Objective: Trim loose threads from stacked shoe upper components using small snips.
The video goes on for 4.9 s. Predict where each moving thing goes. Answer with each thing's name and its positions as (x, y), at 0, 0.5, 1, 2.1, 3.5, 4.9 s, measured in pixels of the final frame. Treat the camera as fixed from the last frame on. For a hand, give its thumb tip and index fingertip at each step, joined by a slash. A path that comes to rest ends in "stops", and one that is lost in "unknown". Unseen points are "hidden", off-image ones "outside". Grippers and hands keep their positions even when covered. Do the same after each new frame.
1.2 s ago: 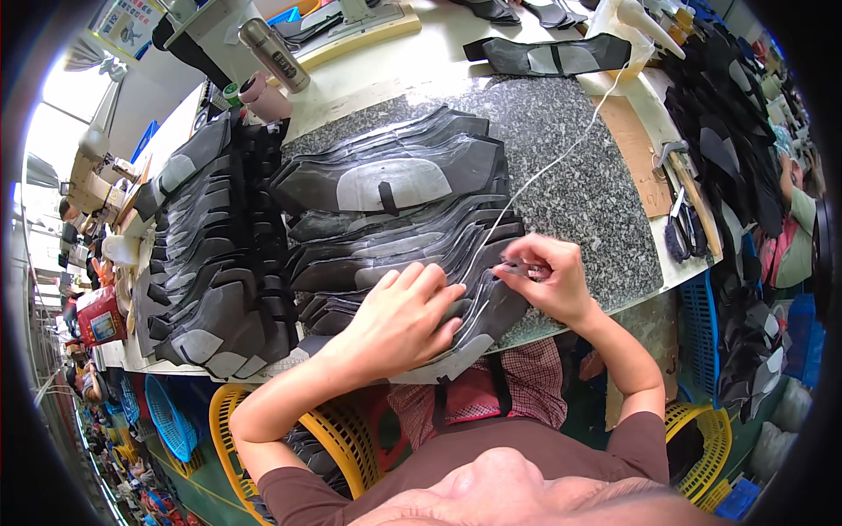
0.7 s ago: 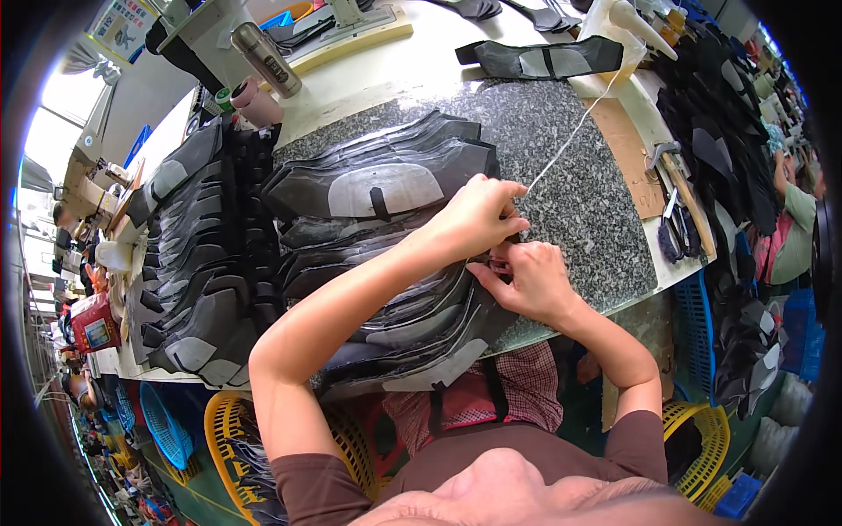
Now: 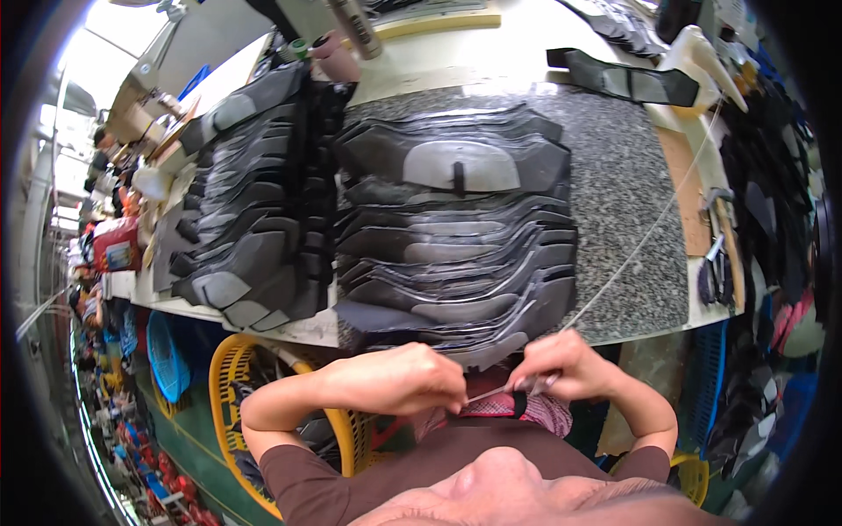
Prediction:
small metal thread snips: (537, 383) (540, 308) (543, 267) (566, 248) (627, 222) (529, 250)
long thin white tape strand: (579, 316) (577, 279) (602, 238) (595, 191) (596, 209) (589, 233)
left hand: (458, 407)/(464, 400) (406, 286)/(400, 285) (403, 280)/(401, 272) (559, 217)/(566, 194) (473, 287)/(492, 247) (396, 270)/(384, 267)
right hand: (541, 375)/(515, 379) (513, 305)/(516, 300) (518, 267)/(531, 265) (550, 245)/(568, 256) (609, 219)/(613, 217) (505, 251)/(522, 252)

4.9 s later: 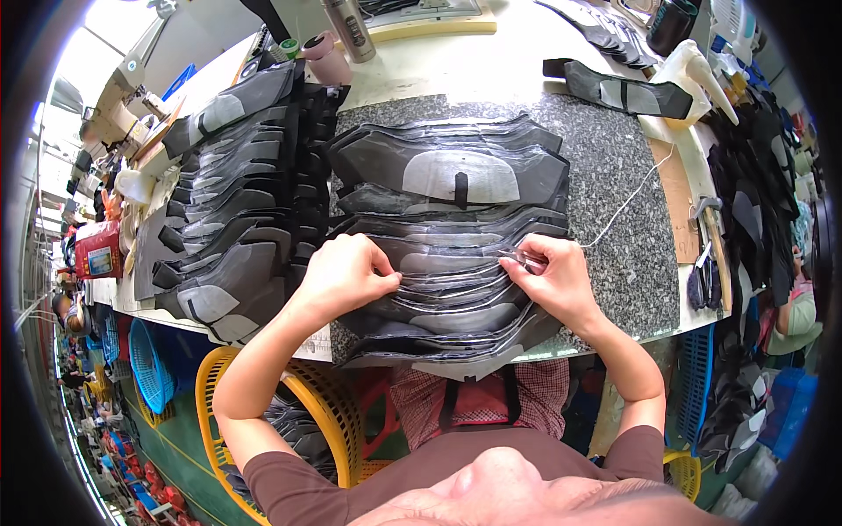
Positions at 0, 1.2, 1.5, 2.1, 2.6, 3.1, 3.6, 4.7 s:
small metal thread snips: (529, 260) (558, 254) (544, 244) (603, 253) (524, 337) (516, 264) (508, 251) (554, 239)
long thin white tape strand: (589, 245) (578, 216) (571, 213) (625, 231) (579, 285) (557, 227) (563, 215) (576, 194)
left hand: (393, 280)/(380, 277) (483, 290)/(504, 256) (484, 289)/(505, 258) (481, 275)/(493, 239) (434, 332)/(433, 326) (397, 246)/(390, 246) (398, 248)/(399, 242) (473, 280)/(503, 241)
right hand: (505, 262)/(522, 263) (536, 250)/(561, 267) (520, 238)/(550, 257) (585, 238)/(593, 249) (517, 337)/(506, 330) (503, 262)/(507, 254) (500, 253)/(513, 250) (539, 234)/(558, 248)

